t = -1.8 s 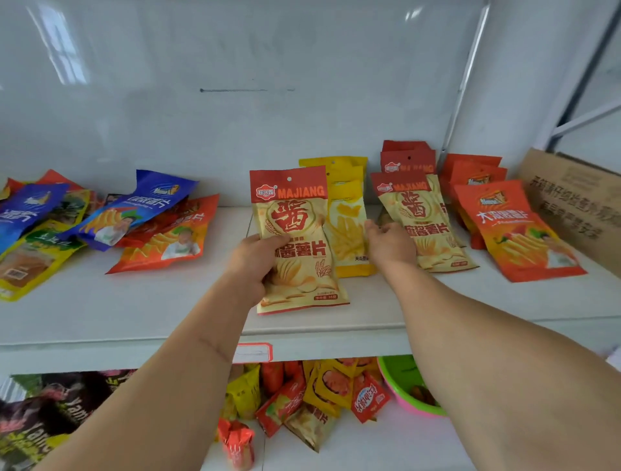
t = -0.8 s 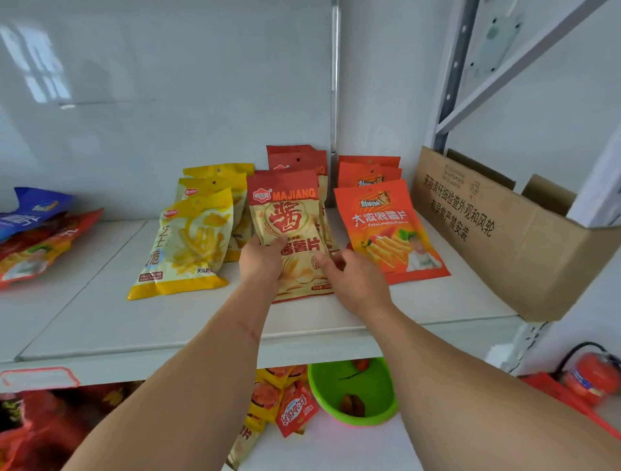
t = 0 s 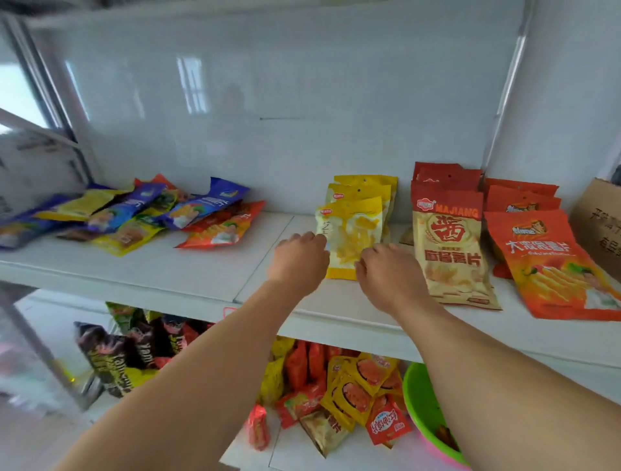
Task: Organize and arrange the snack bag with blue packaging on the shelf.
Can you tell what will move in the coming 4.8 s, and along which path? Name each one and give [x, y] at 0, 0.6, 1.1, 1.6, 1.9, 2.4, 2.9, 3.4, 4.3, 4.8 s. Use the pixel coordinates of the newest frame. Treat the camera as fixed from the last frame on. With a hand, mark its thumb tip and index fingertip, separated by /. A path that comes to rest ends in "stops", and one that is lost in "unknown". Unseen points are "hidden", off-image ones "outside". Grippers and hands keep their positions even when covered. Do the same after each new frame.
blue wavy chip bag: [206, 203] [206, 203] [206, 203] [213, 208] [205, 212] [192, 210] [178, 204] [177, 198] [250, 185] [291, 198]
blue wavy chip bag: [126, 206] [126, 206] [126, 206] [126, 206] [124, 208] [133, 212] [129, 213] [125, 216] [164, 194] [235, 232]
left hand: [326, 246]/[319, 244] [156, 247]/[160, 247] [141, 211]/[140, 214] [166, 197]/[163, 198] [131, 201]/[128, 194] [133, 211]/[116, 206] [126, 211]/[117, 221] [125, 214]/[108, 217] [158, 198]/[161, 201] [226, 231]/[232, 232]
right hand: [360, 259]/[367, 263] [201, 237]/[208, 233] [192, 196]/[218, 190] [199, 198]/[230, 203] [186, 208]/[221, 206] [170, 209]/[208, 208] [167, 215]/[170, 212] [167, 212]/[165, 210] [242, 190]/[248, 190] [281, 204]/[282, 206]

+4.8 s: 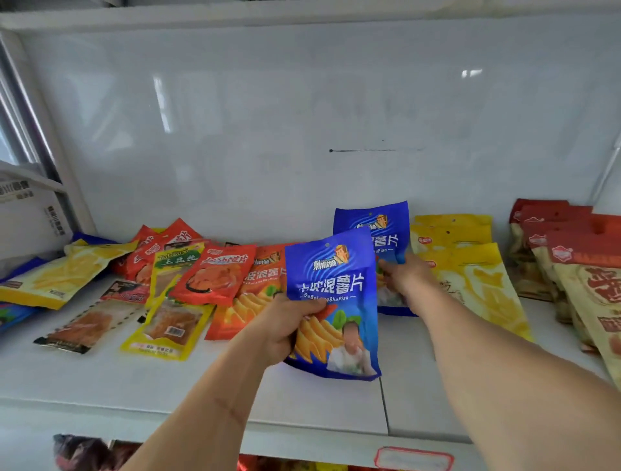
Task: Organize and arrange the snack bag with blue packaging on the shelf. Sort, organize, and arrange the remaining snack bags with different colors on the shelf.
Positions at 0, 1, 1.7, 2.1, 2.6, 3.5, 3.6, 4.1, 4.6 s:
blue wavy chip bag: [382, 248] [382, 256] [366, 229] stops
blue wavy chip bag: [333, 303] [337, 282] [360, 281] [356, 285] [348, 256] stops
blue wavy chip bag: [15, 306] [15, 306] [15, 306] [15, 306] [15, 306] [15, 306] [15, 306] [15, 306] [17, 326]
yellow cheese crisp bag: [60, 272] [60, 272] [60, 272] [60, 272] [60, 272] [60, 272] [60, 272] [89, 271] [105, 274]
left hand: [327, 306]/[327, 303] [334, 275]/[315, 278] [356, 276]/[330, 273] [329, 271]/[309, 267] [255, 280]/[249, 280] [134, 270]/[135, 274] [114, 265]/[114, 271] [12, 271]/outside [16, 288]/[19, 291]
right hand: [378, 257]/[380, 261] [392, 238]/[383, 266] [377, 260]/[389, 263] [372, 257]/[392, 252] [342, 255]/[355, 250] [187, 257]/[202, 250] [165, 254]/[179, 245] [67, 259]/[87, 267] [75, 279]/[101, 278]

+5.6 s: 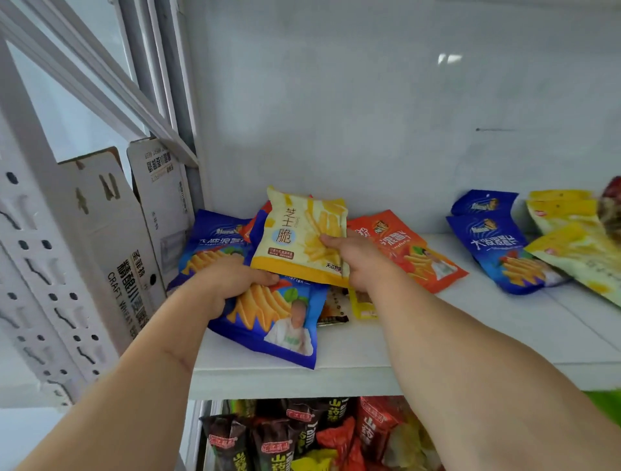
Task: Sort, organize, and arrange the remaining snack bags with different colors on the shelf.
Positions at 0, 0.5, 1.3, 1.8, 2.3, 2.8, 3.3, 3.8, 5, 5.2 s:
blue wavy chip bag: [277, 296] [413, 314] [570, 324] [551, 297] [553, 280] [538, 273] [547, 274] [555, 275] stops
yellow cheese crisp bag: [303, 237] [446, 231] outside [609, 290] [589, 274] [587, 273] [592, 278] [600, 263] stops
orange wavy chip bag: [409, 253] [409, 253] [409, 253] [409, 253] [409, 253] [409, 253] [409, 253] [409, 253] [398, 257] [396, 259]
left hand: [280, 279]/[268, 271] [408, 304]/[401, 299] [574, 318]/[550, 311] [550, 291]/[530, 290] [551, 273]/[531, 276] [538, 264]/[512, 264] [545, 267]/[509, 259] [556, 296]/[532, 292] [406, 248]/[382, 238] [394, 247]/[369, 240]
right hand: [315, 238]/[320, 233] [480, 238]/[480, 235] outside outside outside outside outside [599, 285]/[593, 283] [432, 234]/[436, 238] [418, 230]/[423, 241]

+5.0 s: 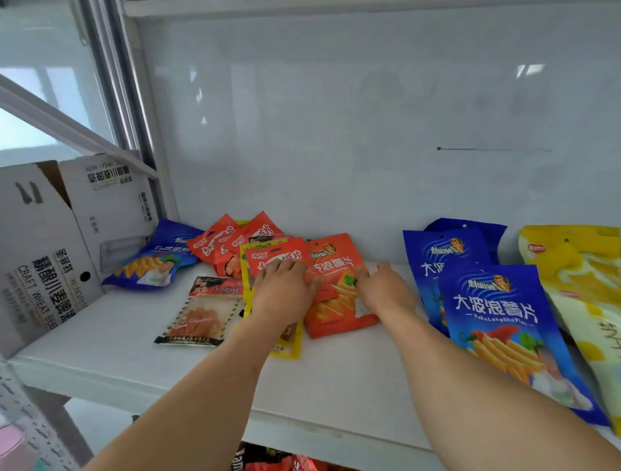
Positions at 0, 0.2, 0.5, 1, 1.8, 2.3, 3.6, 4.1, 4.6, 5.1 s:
blue wavy chip bag: [157, 255] [157, 255] [157, 255] [157, 255] [157, 255] [157, 255] [165, 256] [144, 244] [91, 248] [237, 363]
orange wavy chip bag: [335, 285] [335, 286] [314, 285] [286, 292] [294, 290] [302, 288] [268, 276] [258, 273] [249, 303] [406, 412]
small red snack packet: [279, 267] [285, 273] [267, 269] [246, 269] [233, 262] [243, 271] [233, 263] stops
left hand: [319, 274]/[306, 261] [311, 271]/[298, 262] [286, 270]/[270, 250] [249, 275]/[218, 248] [228, 270]/[211, 236] [231, 270]/[215, 241] [180, 269]/[144, 265] [129, 255]/[122, 253] [79, 267]/[74, 270] [219, 385]/[231, 376]
right hand: [364, 262]/[380, 268] [352, 257]/[367, 270] [324, 263]/[332, 285] [294, 277]/[296, 280] [303, 293]/[307, 292] [307, 289]/[314, 291] [274, 274]/[280, 273] [271, 274]/[273, 274] [268, 302]/[273, 298] [424, 413]/[433, 421]

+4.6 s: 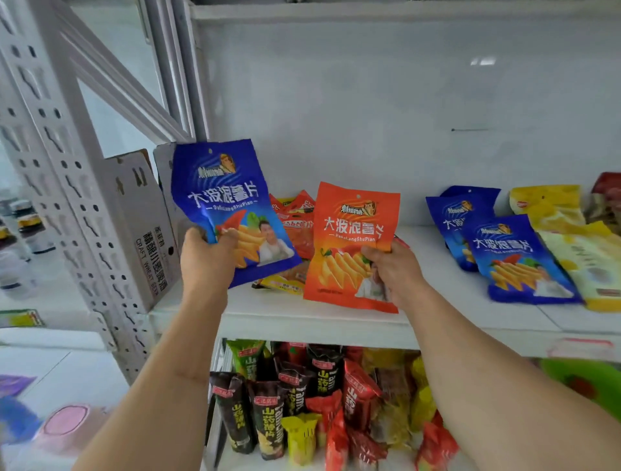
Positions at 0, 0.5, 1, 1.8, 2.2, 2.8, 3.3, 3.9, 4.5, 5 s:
blue wavy chip bag: [233, 214] [372, 280] [565, 318] outside outside outside outside outside [613, 257] [537, 247]
orange wavy chip bag: [353, 247] [481, 289] outside outside outside outside outside outside stops
left hand: [228, 227]/[221, 231] [358, 294]/[363, 289] [529, 329]/[529, 323] outside outside outside outside outside [563, 260]/[553, 258] [513, 253]/[480, 258]
right hand: [360, 247]/[364, 244] [491, 295]/[498, 298] outside outside outside outside outside outside outside [535, 284]/[532, 269]

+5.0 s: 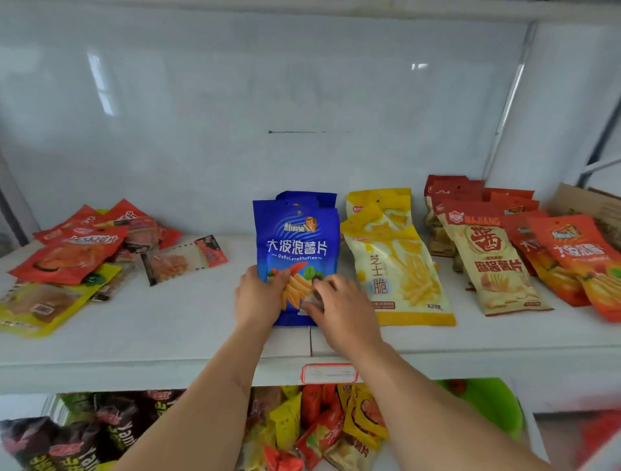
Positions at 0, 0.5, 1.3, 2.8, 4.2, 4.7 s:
blue wavy chip bag: [296, 260] [301, 252] [318, 263] stops
small red snack packet: [70, 254] [70, 254] [70, 254] [80, 249] [51, 221] [66, 208]
small red snack packet: [122, 215] [122, 215] [122, 215] [122, 215] [140, 212] [161, 209]
left hand: [288, 266]/[273, 271] [290, 260]/[275, 261] [218, 276]/[212, 272] [83, 243]/[48, 245] [51, 219]/[41, 217] [64, 210]/[60, 204]
right hand: [303, 300]/[314, 282] [311, 295]/[321, 271] [254, 290]/[265, 288] [145, 219]/[171, 228] [133, 213]/[132, 228] [151, 205]/[153, 211]

